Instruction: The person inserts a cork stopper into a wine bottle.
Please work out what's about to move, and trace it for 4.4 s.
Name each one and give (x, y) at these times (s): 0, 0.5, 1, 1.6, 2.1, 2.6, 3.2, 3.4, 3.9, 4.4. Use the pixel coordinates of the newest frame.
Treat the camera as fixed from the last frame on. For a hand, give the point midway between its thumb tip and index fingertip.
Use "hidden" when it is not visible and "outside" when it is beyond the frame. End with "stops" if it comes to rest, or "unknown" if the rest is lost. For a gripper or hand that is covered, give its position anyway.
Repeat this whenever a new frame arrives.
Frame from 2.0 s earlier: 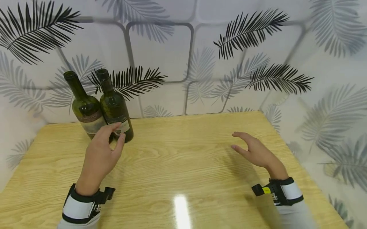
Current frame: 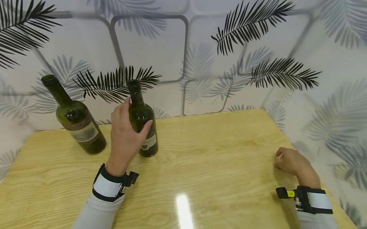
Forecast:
green wine bottle with white crest label: (142, 121) (161, 133) (168, 145) (171, 156) (172, 162) stops
tan cork stopper: hidden (268, 145) (224, 131) (166, 119) (150, 130) (151, 130) (150, 131) (151, 133) (151, 133) (145, 132)
left hand: (145, 110) (165, 124) (174, 136) (179, 147) (181, 151) (175, 152) stops
right hand: (270, 156) (259, 142) (219, 128) (181, 113) (171, 120) (173, 119) (167, 122) (169, 126) stops

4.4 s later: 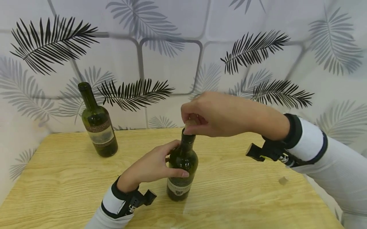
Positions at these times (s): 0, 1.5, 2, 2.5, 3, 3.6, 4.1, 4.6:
green wine bottle with white crest label: (183, 165) (184, 162) (183, 163) (179, 154) (179, 149) (182, 132) (183, 123) (185, 117)
green wine bottle with brown and gray label: (97, 122) (97, 122) (97, 122) (97, 122) (97, 122) (97, 122) (97, 120) (107, 122)
tan cork stopper: (190, 125) (189, 122) (189, 124) (184, 117) (185, 111) (189, 95) (190, 85) (192, 80)
left hand: (189, 156) (191, 155) (189, 153) (184, 144) (180, 138) (98, 104) (105, 108) (116, 111)
right hand: (189, 129) (190, 130) (192, 131) (182, 143) (174, 144) (179, 126) (181, 115) (184, 109)

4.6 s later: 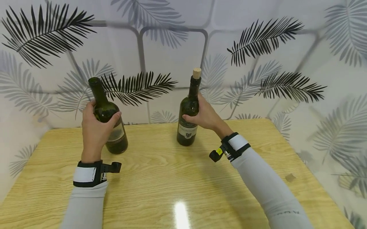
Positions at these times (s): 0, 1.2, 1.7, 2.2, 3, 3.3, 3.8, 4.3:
green wine bottle with brown and gray label: (108, 118) (171, 136) (178, 141) (196, 157) (210, 176) (210, 179) stops
tan cork stopper: (290, 177) hidden hidden hidden (236, 136) (229, 144) (232, 148) (228, 148)
left hand: (117, 107) (178, 129) (185, 136) (201, 152) (215, 172) (215, 176) stops
right hand: (187, 104) (224, 126) unknown

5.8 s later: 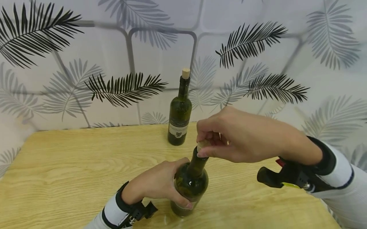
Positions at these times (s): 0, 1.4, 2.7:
green wine bottle with brown and gray label: (190, 182) (178, 158) (140, 114)
tan cork stopper: (203, 147) (187, 119) (136, 74)
left hand: (195, 181) (184, 146) (150, 104)
right hand: (201, 150) (172, 132) (189, 97)

